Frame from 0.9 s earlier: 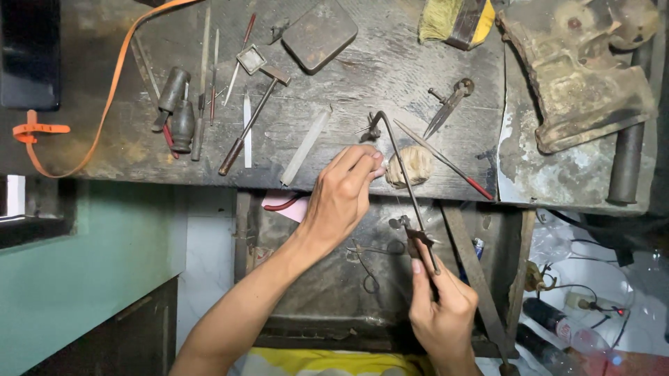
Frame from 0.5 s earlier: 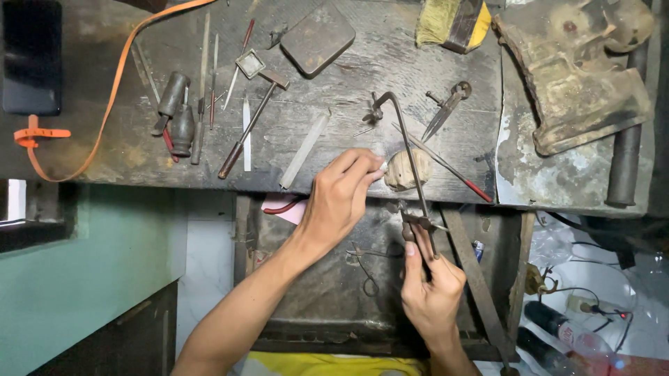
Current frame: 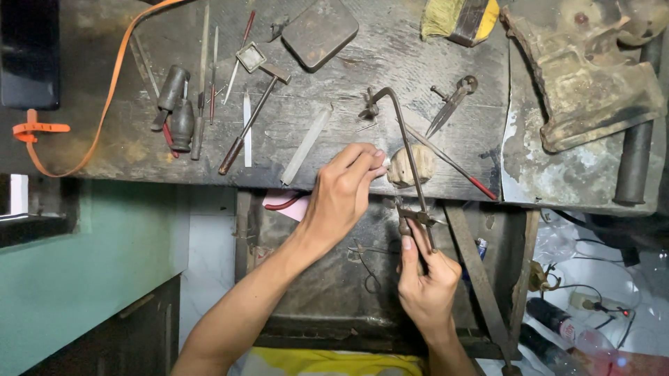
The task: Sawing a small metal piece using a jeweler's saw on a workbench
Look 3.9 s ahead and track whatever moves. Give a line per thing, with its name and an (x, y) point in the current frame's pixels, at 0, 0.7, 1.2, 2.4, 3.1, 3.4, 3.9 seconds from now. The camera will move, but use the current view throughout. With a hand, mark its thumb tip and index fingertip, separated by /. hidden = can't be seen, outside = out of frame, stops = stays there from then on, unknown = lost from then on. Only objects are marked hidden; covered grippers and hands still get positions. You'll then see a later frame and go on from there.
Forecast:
jeweler's saw: (414, 172) (416, 199) (404, 174) (409, 181) (415, 198) (408, 184) (404, 170)
right hand: (406, 243)/(413, 219) (414, 267)/(419, 243) (406, 246)/(409, 223) (409, 250)/(414, 229) (416, 267)/(417, 241) (414, 259)/(416, 232) (409, 244)/(412, 219)

